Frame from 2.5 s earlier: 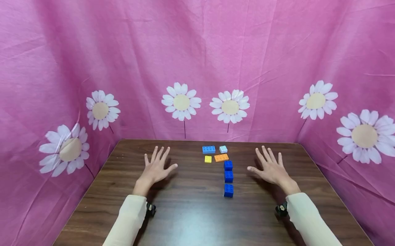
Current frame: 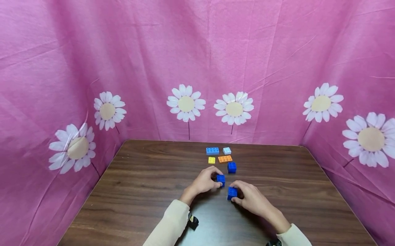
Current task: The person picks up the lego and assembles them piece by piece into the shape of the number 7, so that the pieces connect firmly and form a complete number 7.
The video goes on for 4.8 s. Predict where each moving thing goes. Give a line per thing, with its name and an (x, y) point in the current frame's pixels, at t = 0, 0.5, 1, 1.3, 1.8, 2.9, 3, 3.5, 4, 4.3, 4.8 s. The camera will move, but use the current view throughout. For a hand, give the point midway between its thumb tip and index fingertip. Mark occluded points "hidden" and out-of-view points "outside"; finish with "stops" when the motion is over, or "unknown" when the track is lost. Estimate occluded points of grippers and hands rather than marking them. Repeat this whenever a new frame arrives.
dark blue square lego brick: (232, 194) (232, 193) (231, 177) (226, 171) (220, 170) (218, 175) stops
right hand: (235, 196) (236, 195) (233, 179) (229, 174) (222, 172) (220, 178) stops

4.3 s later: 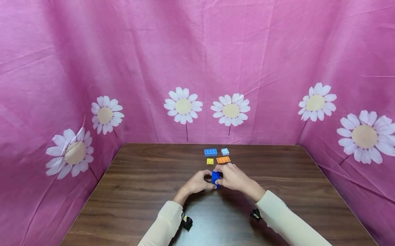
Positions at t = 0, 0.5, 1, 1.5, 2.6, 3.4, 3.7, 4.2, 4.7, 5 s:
dark blue square lego brick: (229, 169) (229, 169) (229, 169) (230, 168) (230, 168) (228, 164) (226, 164) (222, 166) (218, 169) (218, 169)
left hand: (220, 185) (221, 184) (221, 183) (222, 177) stops
right hand: (219, 179) (219, 180) (225, 173) (234, 166) (232, 168) (229, 164) (227, 164) (223, 167) (220, 169) (219, 170)

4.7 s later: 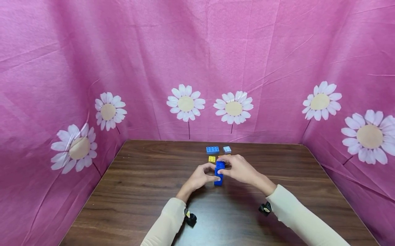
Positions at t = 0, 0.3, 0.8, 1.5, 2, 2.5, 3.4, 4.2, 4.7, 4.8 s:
right hand: (222, 167) (221, 168) (221, 168) (221, 169) (221, 169) (221, 169) (231, 162) (232, 158) (233, 162) (233, 162)

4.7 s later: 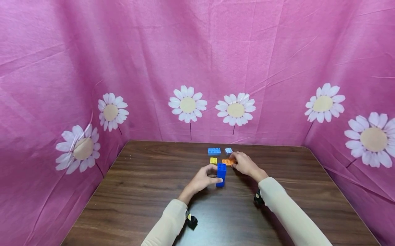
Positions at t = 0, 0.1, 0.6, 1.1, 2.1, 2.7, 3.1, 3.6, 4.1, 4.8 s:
dark blue square lego brick: (221, 177) (221, 177) (221, 177) (222, 177) (224, 176) (223, 176) (223, 176) (224, 176) (224, 176) (231, 175)
dark blue square lego brick: (220, 184) (220, 184) (220, 183) (221, 183) (222, 182) (222, 182) (222, 182) (222, 182) (222, 182) (230, 181)
dark blue square lego brick: (222, 169) (222, 169) (221, 168) (222, 168) (224, 169) (225, 171) (225, 172) (225, 171) (224, 171) (230, 171)
orange rectangular lego brick: (228, 162) (228, 162) (228, 161) (228, 157) (219, 161) (220, 164) (220, 164) (219, 164) (220, 163) (228, 163)
left hand: (226, 177) (226, 177) (226, 173) (227, 171) (228, 168) (228, 169) stops
right hand: (235, 163) (235, 163) (236, 163) (235, 159) (227, 164) (226, 166) (226, 166) (227, 167) (227, 167) (235, 168)

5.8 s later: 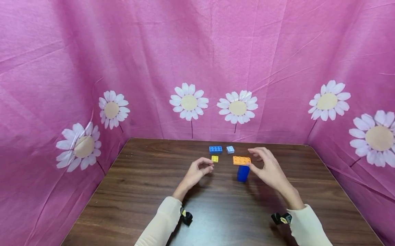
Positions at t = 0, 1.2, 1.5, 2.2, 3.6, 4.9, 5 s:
small yellow lego brick: (215, 159) (214, 161) (214, 168) (214, 172) (213, 159) stops
light blue rectangular lego brick: (215, 149) (217, 150) (215, 156) (214, 157) (214, 152) stops
left hand: (217, 167) (217, 153) (216, 159) (218, 159) (213, 154) (216, 157) (216, 157)
right hand: (252, 159) (217, 167) (217, 171) (216, 174) (218, 159) (218, 154) (218, 154)

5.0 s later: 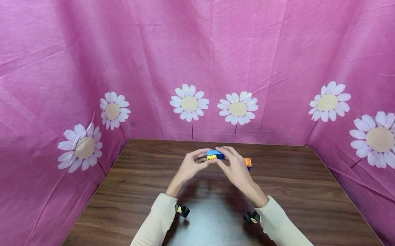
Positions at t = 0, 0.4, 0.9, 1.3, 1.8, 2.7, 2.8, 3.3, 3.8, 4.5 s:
dark blue square lego brick: (249, 169) (249, 169) (249, 169) (249, 169) (249, 169) (249, 169) (243, 168) (243, 169) (239, 168) (238, 169)
light blue rectangular lego brick: (215, 154) (216, 154) (217, 156) (216, 157) (217, 158) (220, 157) (221, 157) (230, 156) stops
left hand: (216, 157) (216, 157) (217, 160) (216, 161) (218, 157) (225, 158) (227, 158) (236, 157) (235, 160) (237, 157)
right hand: (219, 155) (219, 156) (219, 158) (218, 159) (219, 160) (250, 160) (250, 162) (249, 163) (245, 163) (243, 163)

